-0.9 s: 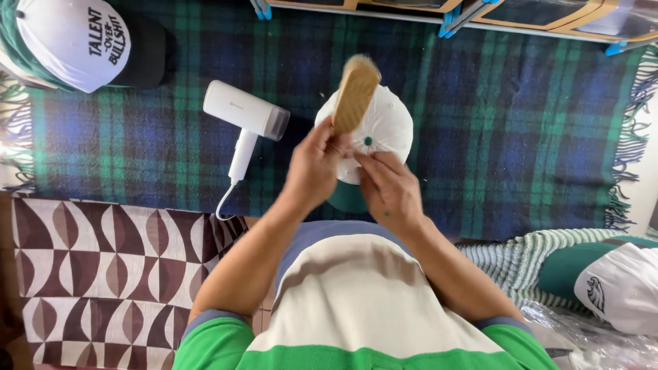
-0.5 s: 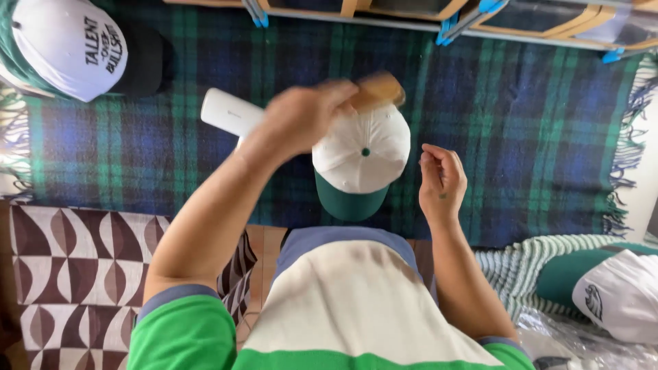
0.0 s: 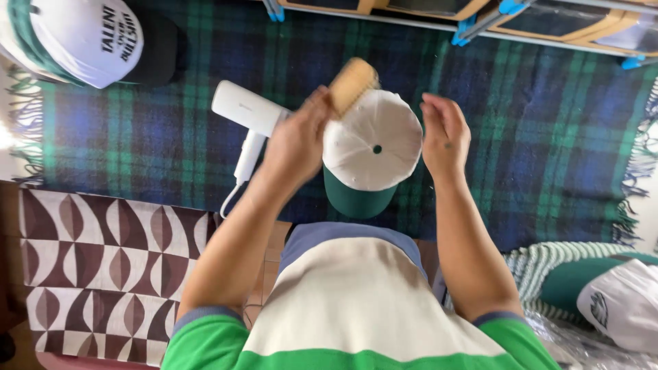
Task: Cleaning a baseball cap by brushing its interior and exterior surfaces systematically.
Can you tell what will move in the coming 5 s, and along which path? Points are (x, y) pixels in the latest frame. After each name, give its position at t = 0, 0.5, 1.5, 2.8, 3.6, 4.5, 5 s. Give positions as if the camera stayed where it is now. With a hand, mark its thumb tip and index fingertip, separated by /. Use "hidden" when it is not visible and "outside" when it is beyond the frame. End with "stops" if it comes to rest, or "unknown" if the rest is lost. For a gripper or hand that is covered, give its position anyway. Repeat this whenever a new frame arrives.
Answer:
wooden cleaning brush: (347, 90) (315, 152) (313, 183) (483, 201) (435, 132) (438, 108) (450, 152)
left hand: (327, 119)/(328, 93) (307, 169)/(307, 152) (322, 202)/(323, 201) (327, 178)/(332, 179) (326, 177)/(332, 179) (324, 176)/(330, 179) (265, 158)/(247, 142)
right hand: (429, 105)/(425, 96) (391, 95)/(387, 89) (329, 220)/(332, 203) (491, 224)/(488, 229) (440, 160)/(418, 176) (440, 138)/(452, 154) (439, 173)/(466, 156)

